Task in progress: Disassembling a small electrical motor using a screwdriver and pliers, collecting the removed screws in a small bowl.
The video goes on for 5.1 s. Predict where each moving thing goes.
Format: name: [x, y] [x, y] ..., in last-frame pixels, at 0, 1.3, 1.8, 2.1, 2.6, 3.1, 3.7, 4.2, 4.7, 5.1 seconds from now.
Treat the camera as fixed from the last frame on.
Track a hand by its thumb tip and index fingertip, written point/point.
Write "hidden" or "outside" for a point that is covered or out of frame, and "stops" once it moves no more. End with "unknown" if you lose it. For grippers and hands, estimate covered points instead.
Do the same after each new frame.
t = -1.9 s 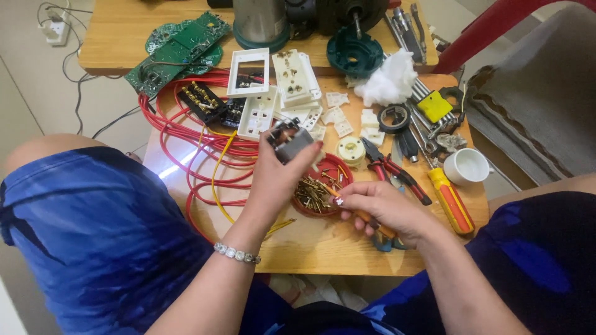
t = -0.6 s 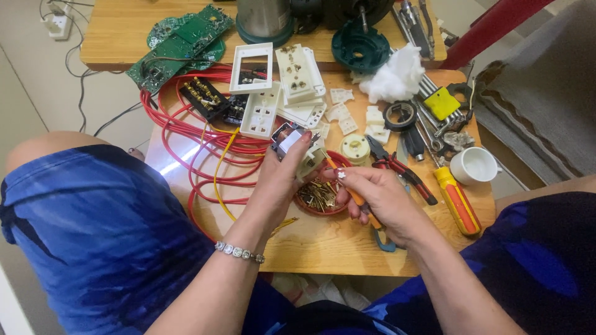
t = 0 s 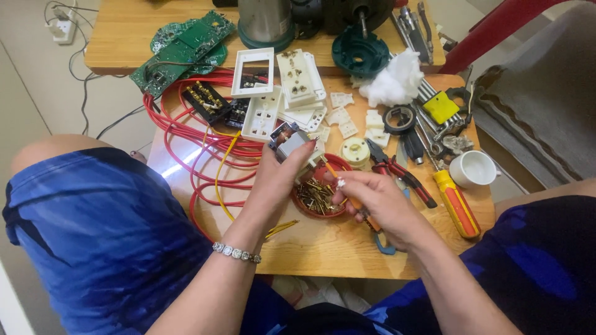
small electric motor: [290, 143] [307, 148] [311, 151] [307, 147] [275, 135] [282, 140] [283, 141] [286, 142] [290, 144] [292, 145]
thin orange screwdriver: [349, 193] [367, 190] [361, 193] [361, 193] [376, 184] [369, 178] [354, 181] [373, 173] [416, 159] [368, 150]
cream plastic fan disc: [314, 156] hidden hidden hidden [332, 162] [332, 164] [326, 169] [347, 152] [395, 150] [396, 151]
left hand: [320, 136]/[290, 138] [333, 156]/[299, 129] [336, 164]/[305, 132] [335, 161]/[301, 130] [302, 131]/[276, 129] [256, 123]/[291, 132] [257, 129]/[300, 136] [260, 129]/[301, 138] [265, 128]/[303, 138] [267, 124]/[299, 136]
right hand: [340, 182]/[329, 174] [343, 165]/[331, 169] [339, 175]/[341, 177] [338, 173]/[344, 179] [350, 167]/[350, 163] [341, 181]/[341, 168] [336, 188]/[331, 176] [351, 174]/[349, 166] [384, 171]/[398, 156] [364, 159]/[360, 133]

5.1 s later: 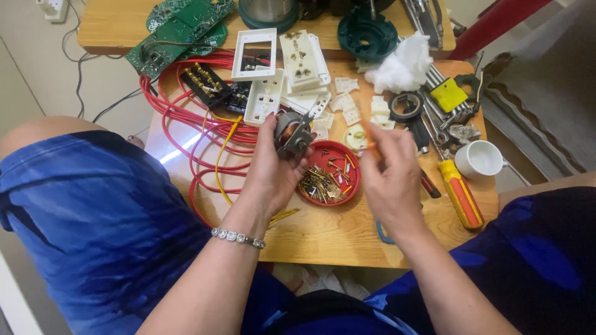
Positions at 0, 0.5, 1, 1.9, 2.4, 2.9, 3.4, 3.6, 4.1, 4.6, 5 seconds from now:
thin orange screwdriver: [371, 140] [339, 168] [334, 173] [337, 174] [336, 175] [335, 170] [336, 167] [337, 168] [332, 177] [335, 171] [337, 180]
left hand: [268, 113]/[300, 126] [274, 105]/[292, 117] [277, 102]/[285, 112] [295, 109]/[288, 107] [310, 126]/[292, 121] [312, 128]/[293, 125] [310, 129]/[292, 128] [311, 128]/[293, 128] [312, 126]/[293, 128] [312, 126]/[293, 130] [313, 118]/[296, 125]
right hand: [366, 150]/[363, 123] [340, 162]/[333, 148] [339, 166]/[327, 157] [339, 162]/[334, 178] [342, 169]/[325, 170] [339, 172]/[326, 167] [340, 179]/[333, 165] [336, 179]/[333, 165] [338, 179]/[315, 173] [334, 181]/[325, 172] [339, 164]/[347, 192]

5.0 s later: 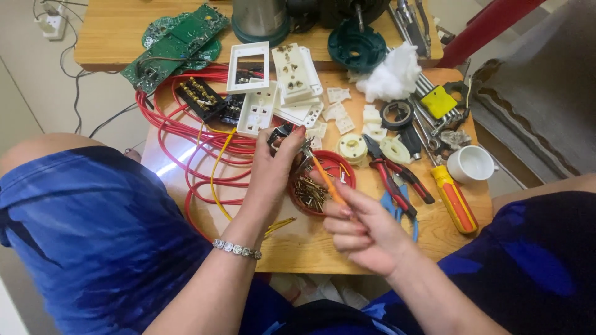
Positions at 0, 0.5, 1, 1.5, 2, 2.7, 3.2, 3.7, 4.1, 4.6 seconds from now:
small electric motor: [291, 146] [289, 145] [285, 145] [283, 148] [285, 148] [289, 150] [289, 148] [292, 153] [293, 155] [298, 158]
thin orange screwdriver: [332, 188] [325, 174] [326, 178] [329, 174] [334, 172] [337, 172] [337, 173] [334, 171] [340, 177] [343, 182]
left hand: [306, 128]/[291, 134] [308, 134]/[290, 138] [309, 136]/[283, 133] [292, 130]/[281, 133] [294, 130]/[283, 134] [314, 136]/[299, 135] [322, 146]/[297, 133] [279, 121]/[289, 132] [287, 128]/[296, 141] [298, 130]/[298, 145]
right hand: [333, 173]/[342, 200] [330, 180]/[316, 172] [331, 181]/[321, 182] [339, 181]/[332, 169] [337, 186]/[334, 171] [345, 176]/[333, 173] [345, 187]/[335, 170] [340, 179]/[331, 169] [339, 194]/[338, 178] [341, 192]/[332, 182]

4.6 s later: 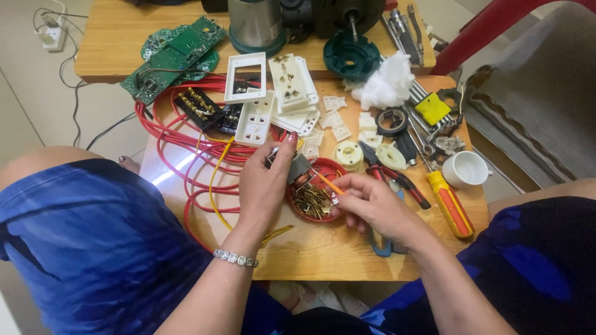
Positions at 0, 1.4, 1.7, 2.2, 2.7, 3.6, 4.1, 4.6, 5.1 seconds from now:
left hand: [294, 140]/[295, 154] [284, 136]/[291, 163] [281, 132]/[288, 152] [277, 132]/[285, 150] [275, 135]/[286, 147] [275, 134]/[288, 152] [287, 134]/[291, 150] [302, 142]/[291, 149] [304, 143]/[296, 152]
right hand: [338, 200]/[329, 190] [340, 209]/[336, 191] [340, 187]/[335, 187] [340, 199]/[337, 188] [339, 194]/[337, 182] [338, 196]/[331, 183] [336, 201]/[331, 177] [337, 201]/[334, 189] [340, 195]/[334, 179]

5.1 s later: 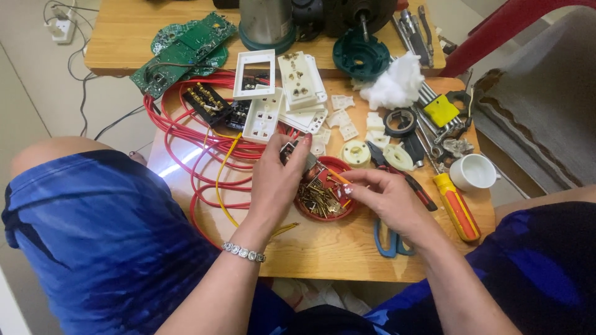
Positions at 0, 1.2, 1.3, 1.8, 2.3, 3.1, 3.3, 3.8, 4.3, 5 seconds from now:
small electric motor: [300, 158] [300, 160] [300, 159] [301, 162] [302, 162] [310, 167] [312, 167] [309, 166] [302, 162] [293, 157]
thin orange screwdriver: [345, 181] [344, 183] [343, 181] [347, 187] [347, 187] [359, 181] [358, 178] [361, 176] [357, 182] [333, 179]
left hand: [316, 140]/[306, 149] [311, 139]/[299, 147] [311, 139]/[300, 148] [315, 141]/[302, 149] [315, 143]/[303, 149] [328, 150]/[311, 154] [330, 154]/[313, 155] [328, 150]/[312, 154] [319, 144]/[304, 150] [285, 131]/[288, 145]
right hand: [349, 193]/[343, 178] [350, 193]/[341, 182] [348, 196]/[342, 181] [346, 201]/[343, 178] [346, 203]/[340, 180] [340, 183]/[334, 175] [337, 181]/[333, 177] [337, 187]/[334, 179] [338, 194]/[336, 185] [334, 196]/[327, 169]

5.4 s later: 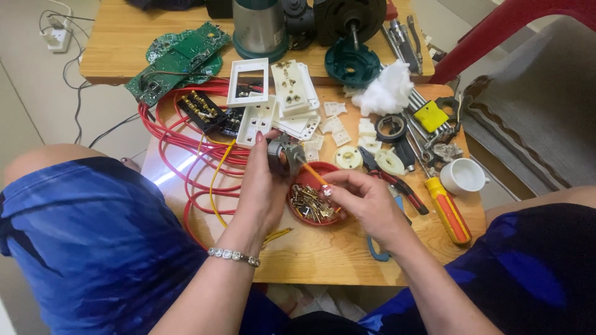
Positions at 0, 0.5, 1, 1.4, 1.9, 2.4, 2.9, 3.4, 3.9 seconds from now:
thin orange screwdriver: [322, 181] [323, 186] [330, 185] [333, 174] [328, 180] [328, 180] [335, 187] [328, 188] [336, 189]
left hand: [258, 131]/[275, 130] [268, 135]/[276, 138] [271, 139]/[272, 136] [261, 133]/[274, 139] [264, 128]/[276, 138] [280, 132]/[276, 139] [289, 136]/[278, 137] [291, 140]/[284, 140] [290, 140]/[284, 140]
right hand: [327, 191]/[323, 179] [332, 191]/[321, 183] [340, 187]/[331, 184] [344, 179]/[334, 177] [336, 185]/[327, 182] [337, 184]/[328, 184] [340, 182]/[330, 187] [329, 186]/[324, 195] [329, 197]/[328, 180]

